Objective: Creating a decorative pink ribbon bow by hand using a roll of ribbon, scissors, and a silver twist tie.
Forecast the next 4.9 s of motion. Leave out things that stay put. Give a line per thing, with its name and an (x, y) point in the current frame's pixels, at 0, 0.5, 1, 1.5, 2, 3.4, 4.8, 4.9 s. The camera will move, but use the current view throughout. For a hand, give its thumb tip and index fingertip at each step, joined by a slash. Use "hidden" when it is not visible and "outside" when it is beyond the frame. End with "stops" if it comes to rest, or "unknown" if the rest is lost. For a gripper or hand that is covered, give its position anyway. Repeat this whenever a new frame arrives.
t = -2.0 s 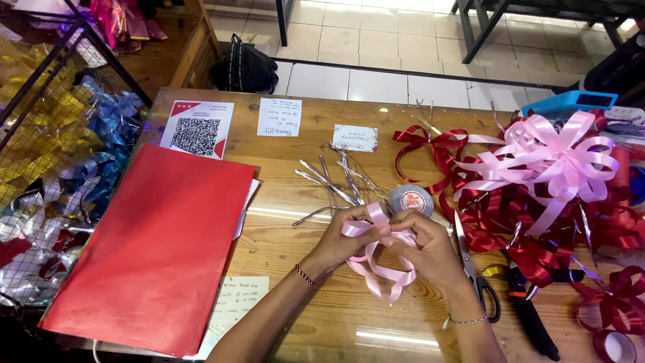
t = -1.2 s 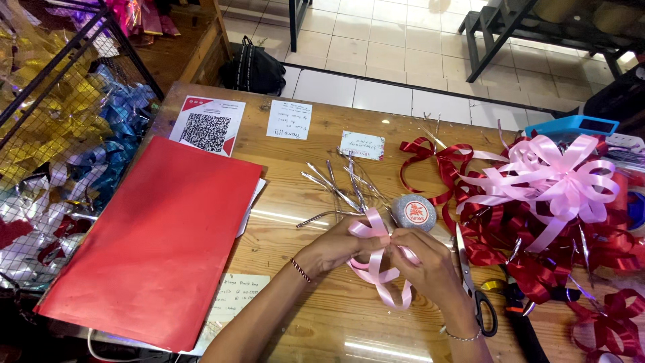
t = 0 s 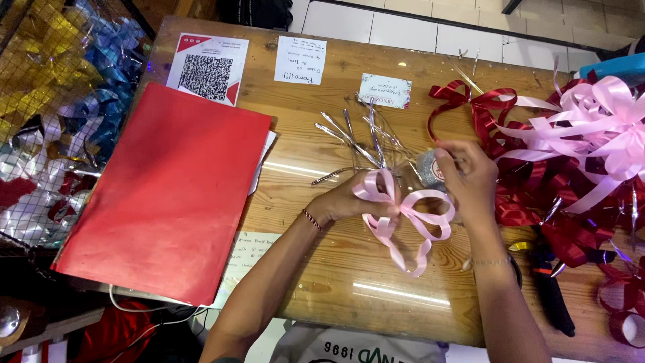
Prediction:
pink ribbon bow: (400, 207) (389, 187) (380, 151) (389, 156) (388, 154) (394, 163) (434, 163) (434, 161)
silver twist tie: hidden (366, 115) (394, 129) (431, 147) (424, 132) (422, 223) (461, 247) (470, 260)
left hand: (397, 215)/(395, 200) (389, 196)/(389, 181) (380, 152)/(376, 148) (391, 162)/(383, 156) (392, 158)/(384, 155) (399, 170)/(391, 167) (430, 168)/(421, 157) (429, 170)/(420, 160)
right hand: (439, 151)/(439, 141) (357, 93)/(359, 91) (387, 126)/(389, 117) (400, 160)/(400, 149) (394, 154)/(392, 147) (403, 165)/(400, 154) (450, 172)/(449, 162) (456, 172)/(450, 160)

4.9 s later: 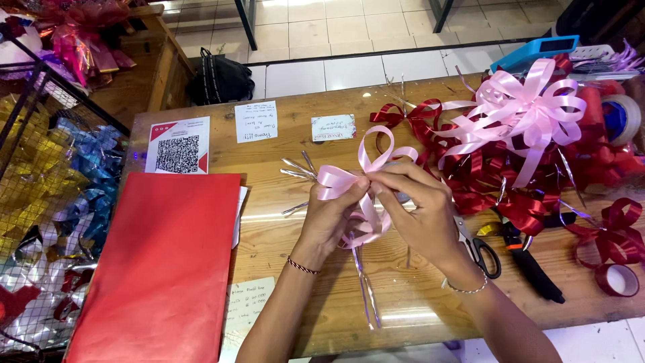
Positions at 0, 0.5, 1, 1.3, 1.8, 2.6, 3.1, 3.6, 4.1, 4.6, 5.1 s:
pink ribbon bow: (365, 178) (371, 182) (365, 202) (360, 209) (379, 221) (364, 222) (344, 207) (351, 219) (348, 214) (351, 220) (348, 221)
silver twist tie: (407, 252) (403, 200) (398, 233) (380, 201) (381, 199) (383, 196) (391, 207) (390, 210) (390, 210) (394, 215) (392, 217)
left hand: (368, 186)/(362, 180) (379, 187)/(370, 180) (382, 200)/(373, 191) (380, 205)/(381, 190) (385, 205)/(386, 190) (369, 207)/(364, 197) (367, 202)/(362, 200) (367, 219)/(366, 212) (366, 215)/(363, 206) (365, 219)/(357, 215) (363, 222)/(358, 211)
right hand: (377, 184)/(366, 175) (380, 192)/(389, 169) (382, 201)/(378, 186) (391, 200)/(396, 207) (392, 206)/(389, 201) (398, 209)/(416, 192) (389, 204)/(377, 196) (376, 211)/(371, 211) (382, 207)/(383, 208) (381, 212)/(382, 208) (375, 220)/(378, 210)

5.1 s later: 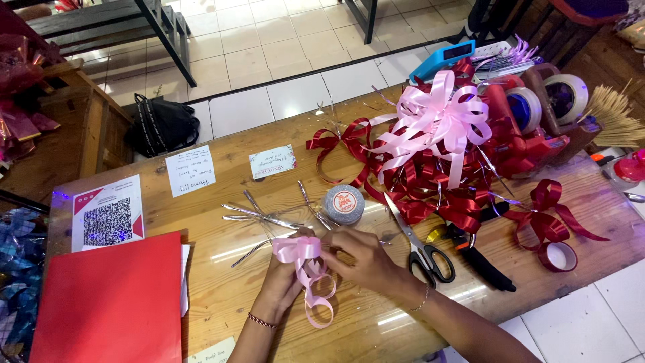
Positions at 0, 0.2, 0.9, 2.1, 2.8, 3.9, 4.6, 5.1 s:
pink ribbon bow: (301, 253) (301, 251) (296, 266) (315, 242) (317, 216) (322, 207) stops
black-handled scissors: (416, 244) (416, 244) (416, 244) (416, 244) (416, 244) (407, 245) (365, 293) (331, 292)
silver twist tie: (338, 245) (332, 244) (326, 258) (323, 238) (331, 210) (313, 178) stops
left hand: (314, 253)/(308, 242) (314, 255)/(308, 240) (310, 262)/(311, 254) (323, 248)/(285, 211) (336, 249)/(304, 214) (319, 249)/(314, 218) (313, 265)/(314, 233) (318, 273)/(322, 242)
right hand: (318, 253)/(319, 243) (325, 244)/(321, 244) (329, 261)/(322, 260) (323, 245)/(322, 232) (330, 214)/(331, 209) (420, 278)/(437, 270) (393, 319)/(394, 310) (362, 317)/(367, 311)

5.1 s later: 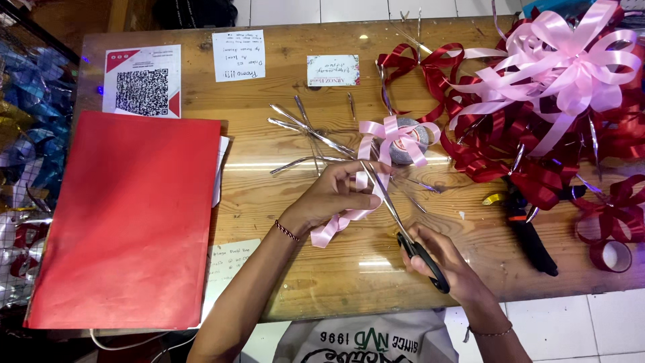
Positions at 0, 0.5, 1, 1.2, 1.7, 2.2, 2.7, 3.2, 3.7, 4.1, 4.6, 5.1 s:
pink ribbon bow: (393, 134) (393, 134) (393, 134) (393, 134) (393, 134) (393, 134) (393, 134) (393, 134) (395, 131) outside (572, 69) (572, 69)
black-handled scissors: (400, 226) (400, 228) (397, 227) (398, 227) (396, 225) (394, 223) (467, 190) stops
silver twist tie: (386, 101) (386, 101) (386, 101) (386, 101) (386, 101) (386, 101) (386, 101) (386, 101) (397, 97) outside hidden hidden
left hand: (381, 203)/(391, 173) (380, 204)/(389, 173) (380, 203)/(389, 174) (381, 203)/(390, 173) (383, 206)/(391, 171) (382, 210)/(393, 179) (381, 212)/(394, 178) (380, 212)/(395, 179) (386, 222)/(397, 183) (391, 216)/(401, 186) (338, 160)/(354, 146) (332, 207)/(328, 193)
right hand: (410, 258)/(411, 255) (408, 257)/(414, 251) (407, 254)/(412, 256) (404, 255)/(411, 255) (405, 251)/(404, 256) (400, 249)/(401, 253) (454, 211)/(472, 222) (457, 165)/(466, 173) (414, 135)/(411, 132) outside (431, 154)/(430, 139) (387, 183)/(383, 172)

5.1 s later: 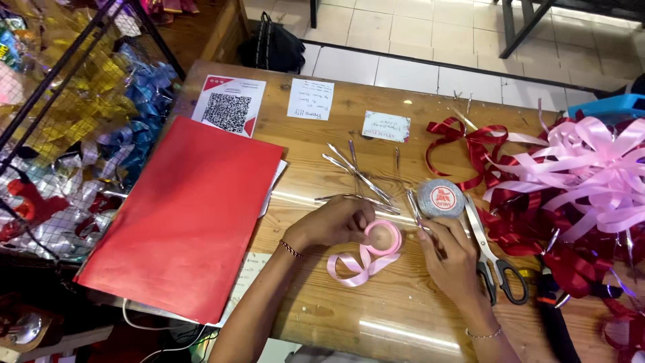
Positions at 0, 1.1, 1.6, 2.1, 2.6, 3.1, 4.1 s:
roll of pink ribbon: (382, 238) (418, 237) (413, 248) (403, 240) (399, 239) (405, 238) (398, 236)
left hand: (367, 242)/(366, 229) (414, 251)/(417, 232) (417, 239)/(444, 217) (374, 179)/(381, 169) (385, 217)/(397, 204) (435, 212)/(448, 205) (399, 229)/(406, 215)
right hand: (423, 232)/(421, 220) (442, 258)/(396, 232) (436, 249)/(420, 254) (536, 254)/(512, 270) (588, 206)/(574, 192) (577, 271)/(567, 249) (536, 207)/(540, 181)

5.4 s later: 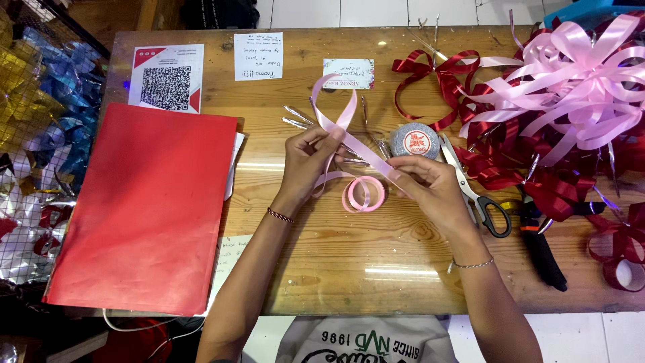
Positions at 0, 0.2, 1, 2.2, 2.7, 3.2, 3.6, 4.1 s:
left hand: (340, 134)/(341, 138) (350, 140)/(349, 139) (394, 181)/(397, 167) (365, 142)/(365, 134) (366, 145)/(367, 143) (323, 127)/(323, 123) (338, 145)/(340, 134) (375, 197)/(380, 174)
right hand: (389, 178)/(387, 161) (391, 168)/(394, 155) (392, 173)/(394, 173) (378, 203)/(382, 157) (359, 201)/(376, 165) (384, 197)/(374, 179) (403, 181)/(392, 177) (384, 180)/(383, 178)

